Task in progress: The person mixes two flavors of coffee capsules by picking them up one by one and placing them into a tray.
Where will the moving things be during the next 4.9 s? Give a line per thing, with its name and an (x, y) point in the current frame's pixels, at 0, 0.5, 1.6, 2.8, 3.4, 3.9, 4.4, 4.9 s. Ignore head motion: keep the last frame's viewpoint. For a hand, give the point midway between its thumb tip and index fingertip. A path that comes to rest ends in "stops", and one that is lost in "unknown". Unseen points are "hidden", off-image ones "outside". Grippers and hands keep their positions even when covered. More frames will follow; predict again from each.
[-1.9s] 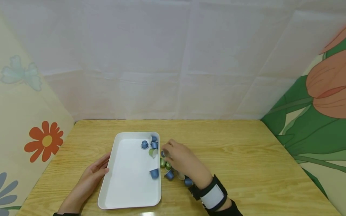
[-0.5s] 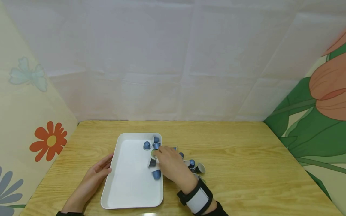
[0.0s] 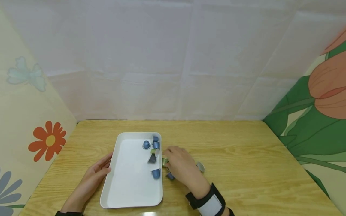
black coffee capsule: (201, 167) hidden (198, 167) (198, 167) (195, 158) (182, 147) (158, 145) (145, 148)
right hand: (172, 160) (181, 164) (205, 166) (205, 167) (200, 161) (188, 150) (164, 147) (153, 150)

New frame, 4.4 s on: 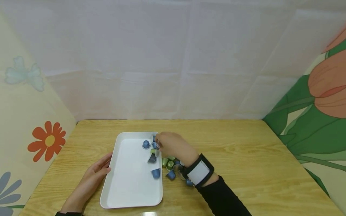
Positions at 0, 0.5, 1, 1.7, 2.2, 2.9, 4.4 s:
black coffee capsule: (158, 145) (145, 148) (145, 148) (141, 150) stops
right hand: (164, 147) (153, 150) (153, 148) (154, 145) (165, 141) (175, 152) (206, 181)

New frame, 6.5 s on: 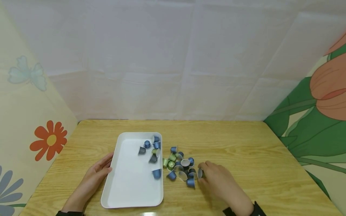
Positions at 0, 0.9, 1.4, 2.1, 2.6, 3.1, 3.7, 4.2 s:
green coffee capsule: (201, 173) (178, 162) (163, 163) (155, 166) stops
right hand: (206, 176) (183, 164) (168, 164) (161, 167) (161, 167) (163, 171) (174, 172) (186, 178)

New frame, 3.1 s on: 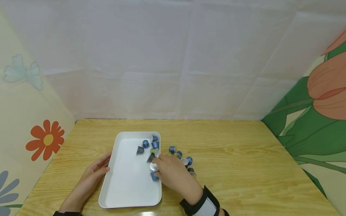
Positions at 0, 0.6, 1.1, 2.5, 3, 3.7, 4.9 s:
black coffee capsule: (191, 172) hidden hidden (196, 175) (194, 176) (197, 175) (173, 155)
right hand: (161, 170) (173, 171) (184, 177) (200, 179) (201, 179) (203, 178) (177, 155)

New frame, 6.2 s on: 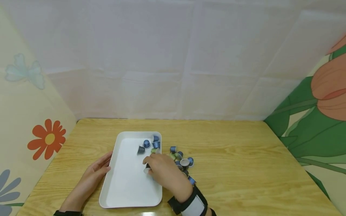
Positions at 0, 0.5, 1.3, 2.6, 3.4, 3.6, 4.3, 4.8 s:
black coffee capsule: (185, 163) (185, 163) hidden (183, 162) (181, 161) (182, 161) (173, 159) (154, 165)
right hand: (153, 169) (153, 167) (164, 160) (190, 165) (189, 165) (189, 164) (181, 161) (163, 170)

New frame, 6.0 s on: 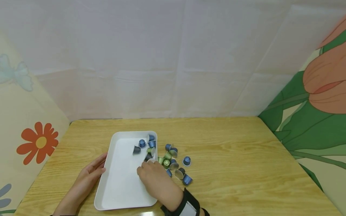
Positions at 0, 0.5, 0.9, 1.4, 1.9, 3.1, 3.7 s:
right hand: (150, 177) (151, 177) (156, 175) (164, 166) (177, 159) (191, 160) (191, 161)

